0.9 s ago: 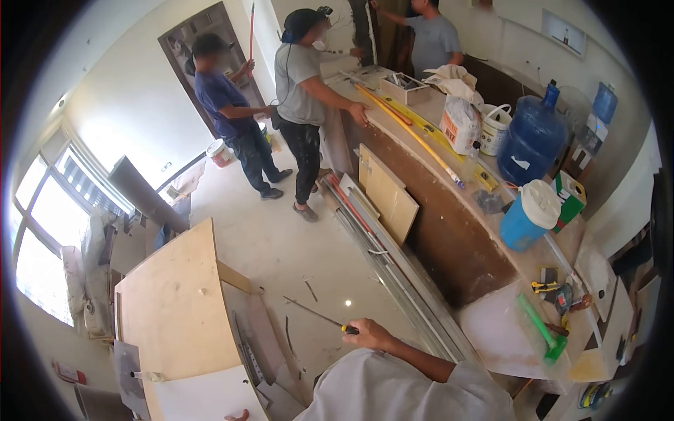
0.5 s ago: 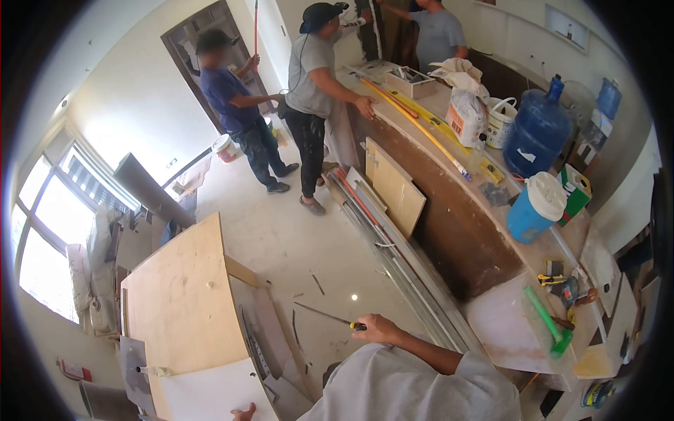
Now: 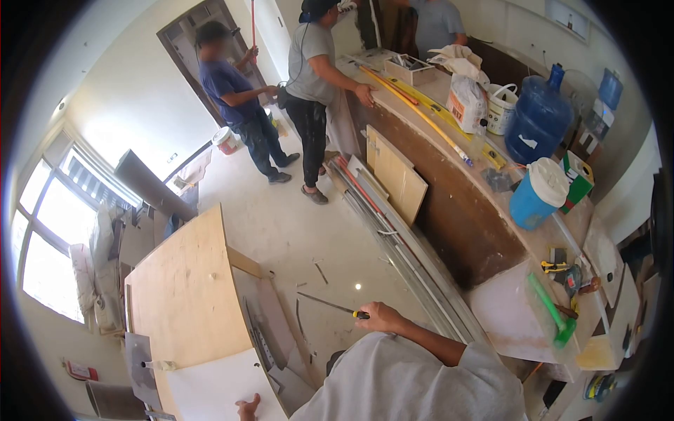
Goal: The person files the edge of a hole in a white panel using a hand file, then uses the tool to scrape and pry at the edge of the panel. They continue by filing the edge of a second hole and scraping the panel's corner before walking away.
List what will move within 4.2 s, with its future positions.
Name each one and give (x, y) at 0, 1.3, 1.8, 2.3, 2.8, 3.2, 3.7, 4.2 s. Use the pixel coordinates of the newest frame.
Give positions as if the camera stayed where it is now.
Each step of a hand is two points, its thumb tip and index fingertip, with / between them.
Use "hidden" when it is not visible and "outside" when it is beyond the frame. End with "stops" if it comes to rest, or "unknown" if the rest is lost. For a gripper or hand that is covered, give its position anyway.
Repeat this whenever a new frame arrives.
hand file with yellow and black handle: (334, 305) (337, 313) (339, 317) (340, 321) stops
left hand: (256, 393)/(234, 401) (257, 393)/(230, 401) (258, 394)/(230, 400) (258, 394)/(230, 400) (258, 395)/(231, 401) (258, 395)/(231, 401) (270, 396)/(239, 396) (260, 391)/(232, 396)
right hand: (355, 324)/(361, 316) (359, 330)/(364, 321) (361, 333)/(366, 325) (361, 336)/(365, 327) (360, 339)/(364, 329) (361, 340)/(365, 331) (361, 340)/(364, 330) (356, 337)/(359, 327)

